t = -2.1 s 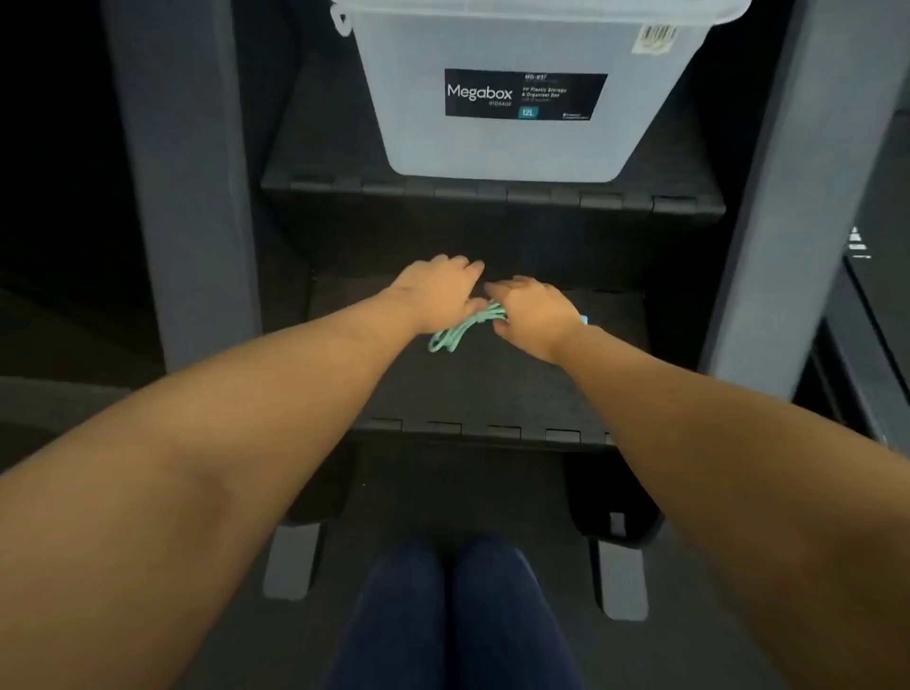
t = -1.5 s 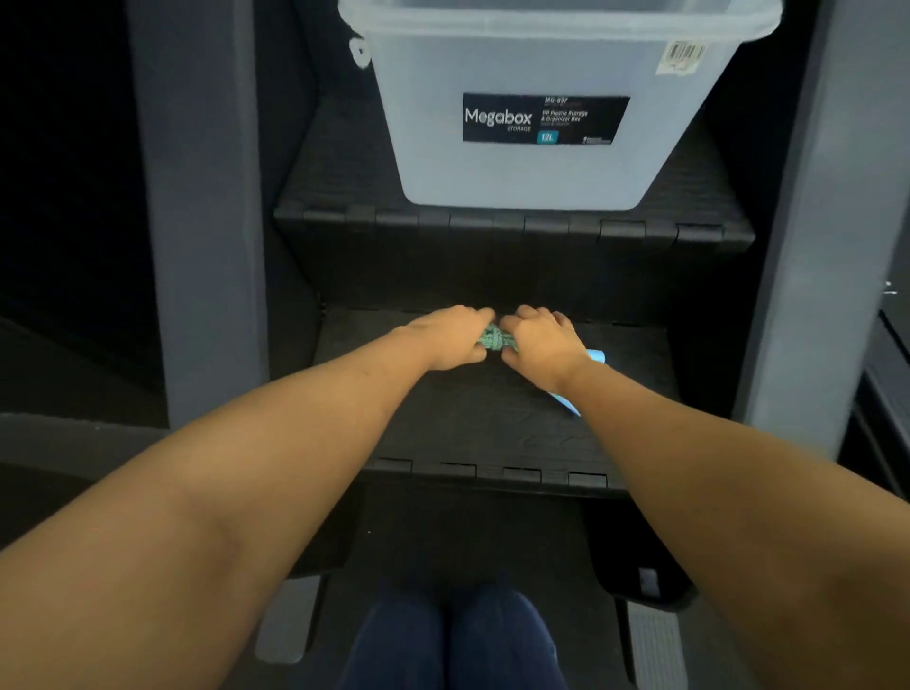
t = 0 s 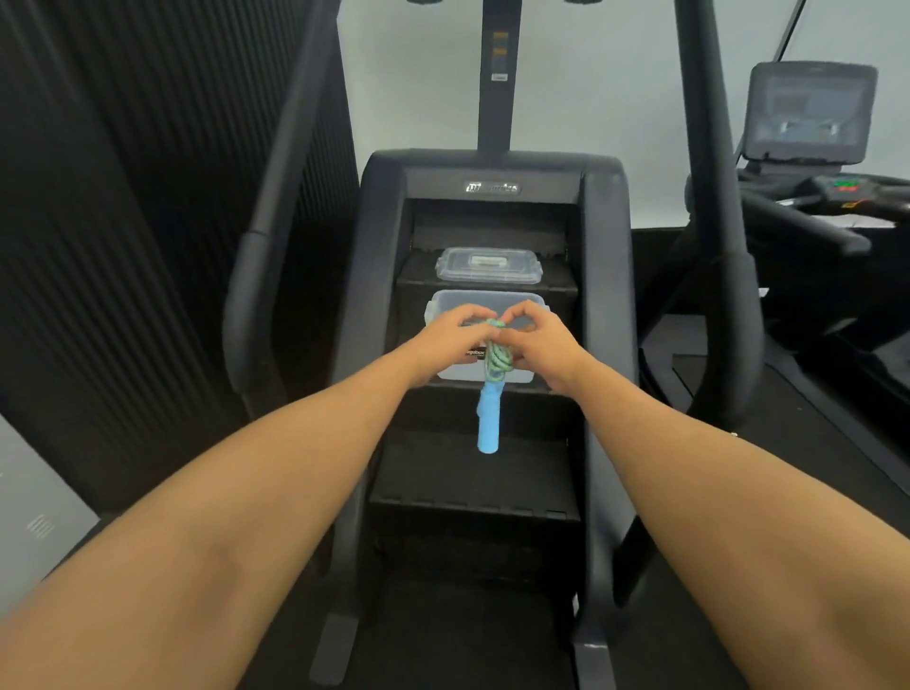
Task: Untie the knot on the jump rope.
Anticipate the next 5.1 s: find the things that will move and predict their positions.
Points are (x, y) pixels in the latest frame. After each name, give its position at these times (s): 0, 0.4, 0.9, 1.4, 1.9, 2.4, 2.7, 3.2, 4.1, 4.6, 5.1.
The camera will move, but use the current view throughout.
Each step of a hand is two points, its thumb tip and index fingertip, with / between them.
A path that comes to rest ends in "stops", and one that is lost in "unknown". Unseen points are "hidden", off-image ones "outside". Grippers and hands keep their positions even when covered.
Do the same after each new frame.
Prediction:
green jump rope with blue handles: (495, 373) (478, 368) (457, 381) (470, 371) (475, 373) (463, 370) (455, 360) (458, 363) (489, 381) (476, 370) (480, 387)
left hand: (500, 329)/(498, 320) (472, 292)/(479, 321) (483, 318)/(501, 334) (496, 336)/(507, 352) (483, 326)/(500, 344) (470, 324)/(485, 342) (460, 320)/(476, 335) (465, 330)/(469, 343) (492, 339)/(511, 351) (474, 331)/(492, 338) (493, 349)/(506, 350)
right hand: (489, 332)/(499, 325) (483, 325)/(491, 321) (480, 334)/(481, 330) (501, 342)/(508, 337) (501, 336)/(504, 335) (486, 353)/(482, 357) (460, 363)/(469, 376) (475, 378)/(478, 404) (504, 341)/(517, 346) (492, 333)/(493, 339) (496, 348)/(494, 342)

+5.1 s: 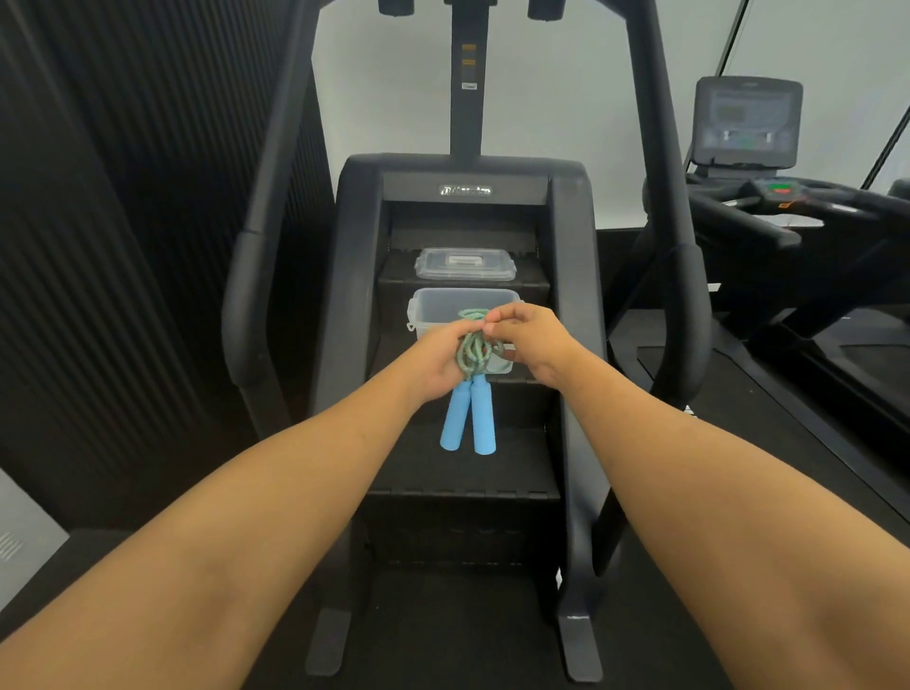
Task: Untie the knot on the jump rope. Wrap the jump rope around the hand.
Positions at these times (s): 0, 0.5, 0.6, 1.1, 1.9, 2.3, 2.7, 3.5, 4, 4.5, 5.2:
green jump rope with blue handles: (473, 364) (470, 372) (472, 372) (448, 361) (484, 378) (483, 379) (478, 367) (473, 351) (471, 360) (469, 331) (443, 373)
left hand: (483, 331)/(494, 332) (485, 364)/(497, 345) (481, 364)/(499, 343) (451, 365)/(473, 341) (500, 396)/(496, 383) (493, 390)/(492, 377) (491, 378)/(477, 382) (492, 368)/(489, 377) (494, 364)/(486, 371) (486, 297)/(475, 326) (502, 321)/(491, 342)
right hand: (485, 330)/(483, 325) (488, 329)/(484, 324) (483, 322)/(484, 321) (494, 284)/(492, 298) (498, 352)/(507, 347) (480, 365)/(468, 343) (555, 332)/(544, 335) (513, 286)/(549, 310) (616, 241)/(624, 275) (649, 400)/(673, 399) (499, 282)/(498, 326)

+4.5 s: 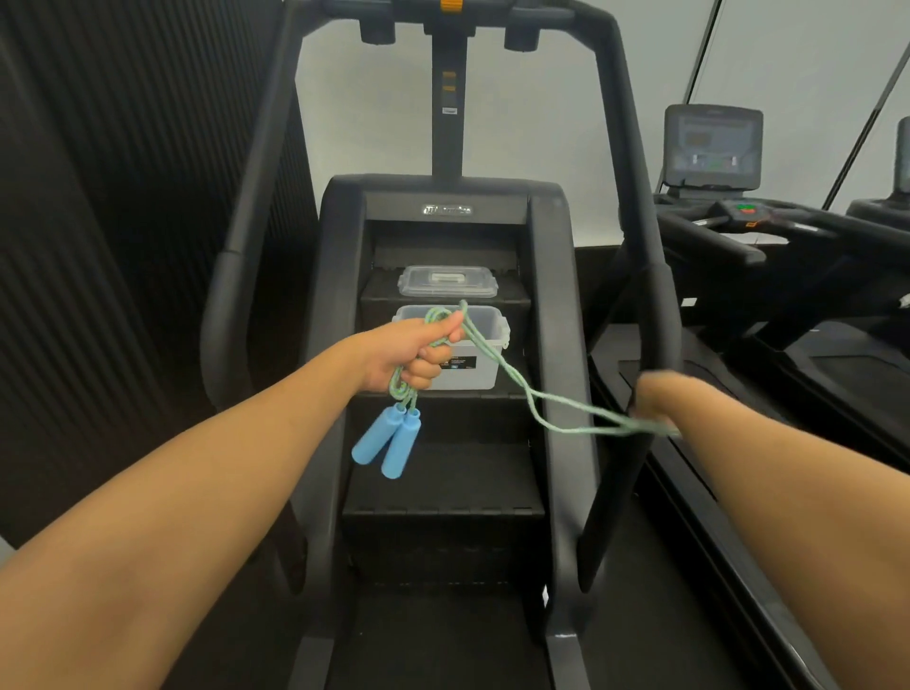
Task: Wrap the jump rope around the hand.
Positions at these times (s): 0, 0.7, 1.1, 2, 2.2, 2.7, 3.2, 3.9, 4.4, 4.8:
green jump rope with blue handles: (448, 349) (421, 391) (440, 365) (457, 375) (470, 391) (469, 375) (472, 393) (446, 419) (428, 397) (448, 400)
left hand: (463, 316)/(452, 344) (479, 339)/(469, 360) (469, 338)/(456, 361) (461, 360)/(441, 380) (472, 374)/(458, 402) (464, 379)/(477, 399) (472, 380)/(483, 398) (457, 338)/(468, 351) (442, 326)/(455, 326) (441, 305)/(456, 307)
right hand: (624, 414)/(647, 413) (475, 301)/(476, 344) (505, 313)/(500, 347) (475, 351)/(506, 391) (459, 375)/(473, 412) (475, 379)/(475, 389) (481, 361)/(474, 372) (447, 335)/(453, 358) (442, 354)/(454, 363) (458, 388)/(467, 392)

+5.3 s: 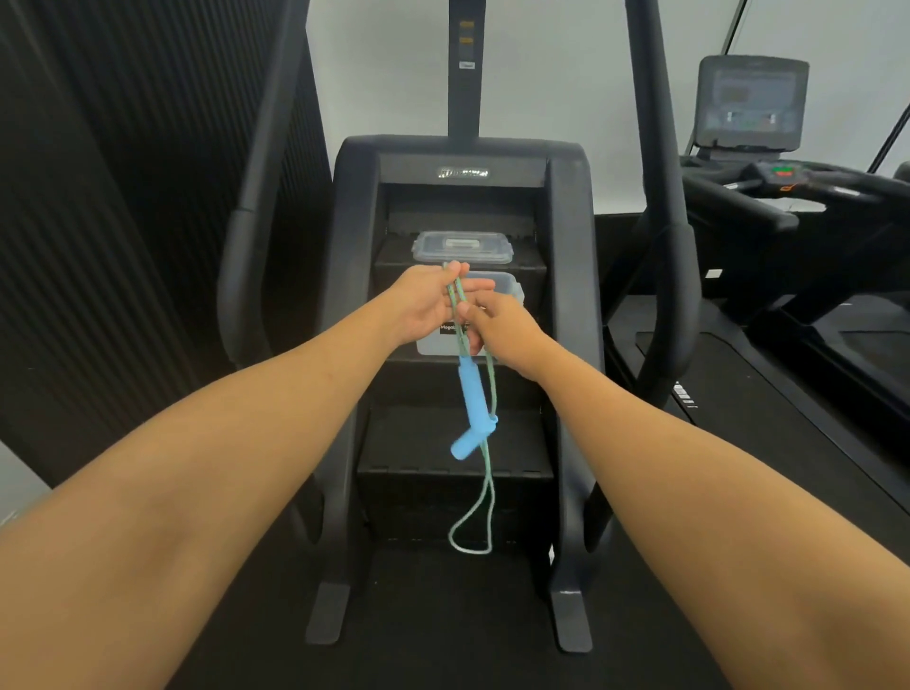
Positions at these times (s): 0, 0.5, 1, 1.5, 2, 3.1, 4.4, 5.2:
green jump rope with blue handles: (469, 370) (451, 383) (445, 427) (426, 486) (427, 521) (414, 503) (431, 517) (437, 508)
left hand: (456, 266)/(473, 274) (452, 309)/(467, 315) (441, 334)/(456, 340) (431, 390)/(448, 399) (443, 416)/(459, 429) (432, 412)/(452, 428) (436, 417)/(458, 424) (434, 416)/(459, 424)
right hand: (464, 305)/(461, 325) (475, 429)/(480, 428) (477, 479)/(484, 483) (447, 475)/(451, 483) (450, 476)/(438, 487) (432, 452)/(429, 492) (433, 487)/(448, 489) (441, 541)/(447, 576)

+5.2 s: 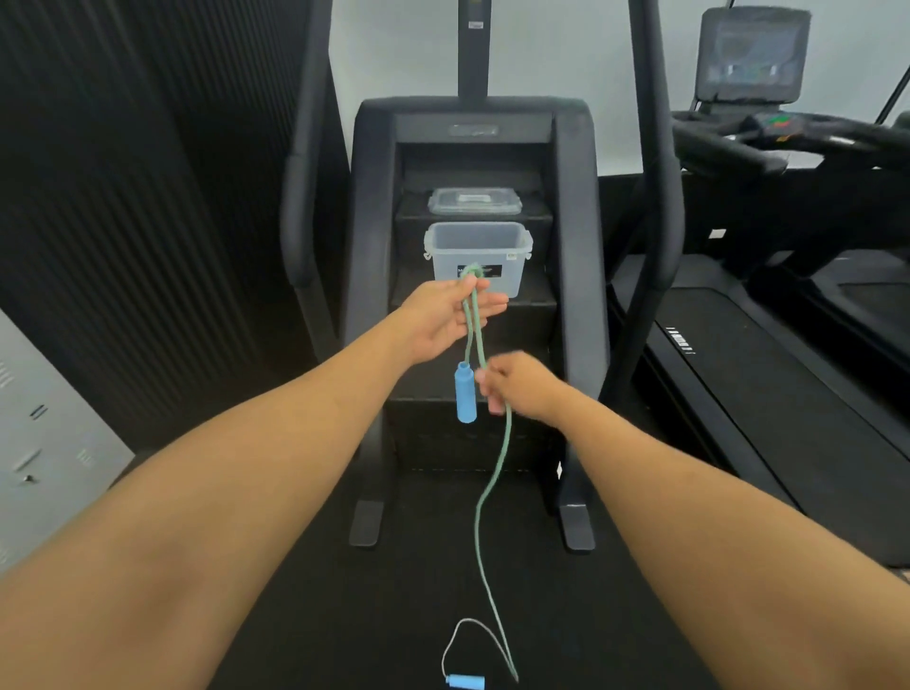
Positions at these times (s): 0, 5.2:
green jump rope with blue handles: (476, 349) (481, 385)
left hand: (473, 282)/(491, 289) (526, 370)/(548, 393)
right hand: (479, 373)/(485, 395) (494, 331)/(503, 349)

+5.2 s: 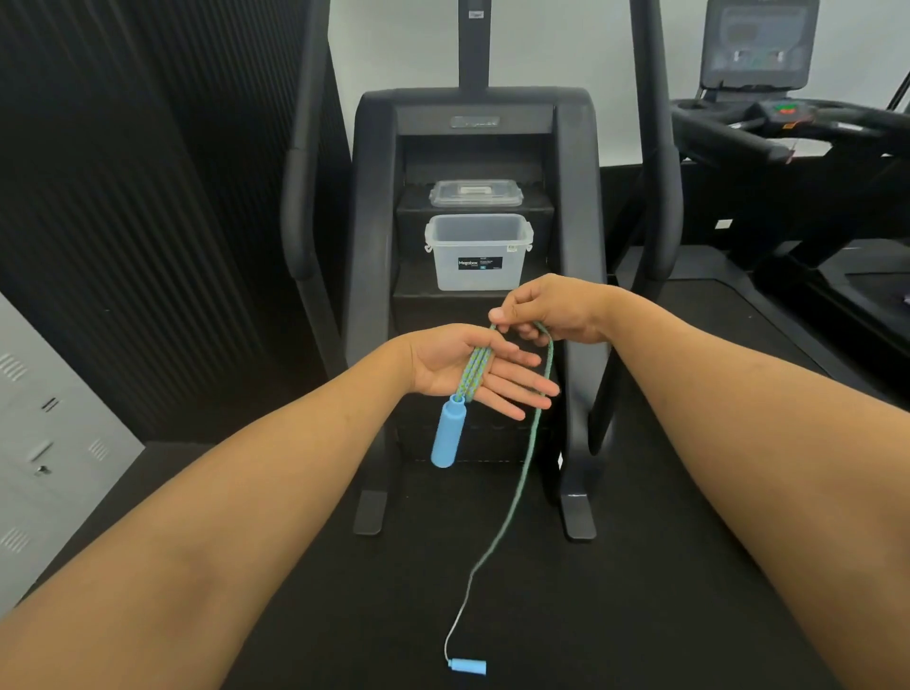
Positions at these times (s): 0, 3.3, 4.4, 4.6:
green jump rope with blue handles: (475, 373) (496, 344) (506, 332) (493, 328)
left hand: (519, 358)/(540, 380) (490, 275)/(553, 316) (522, 268)/(571, 298) (485, 263)/(540, 288)
right hand: (488, 320)/(498, 338) (499, 373)/(500, 373) unknown

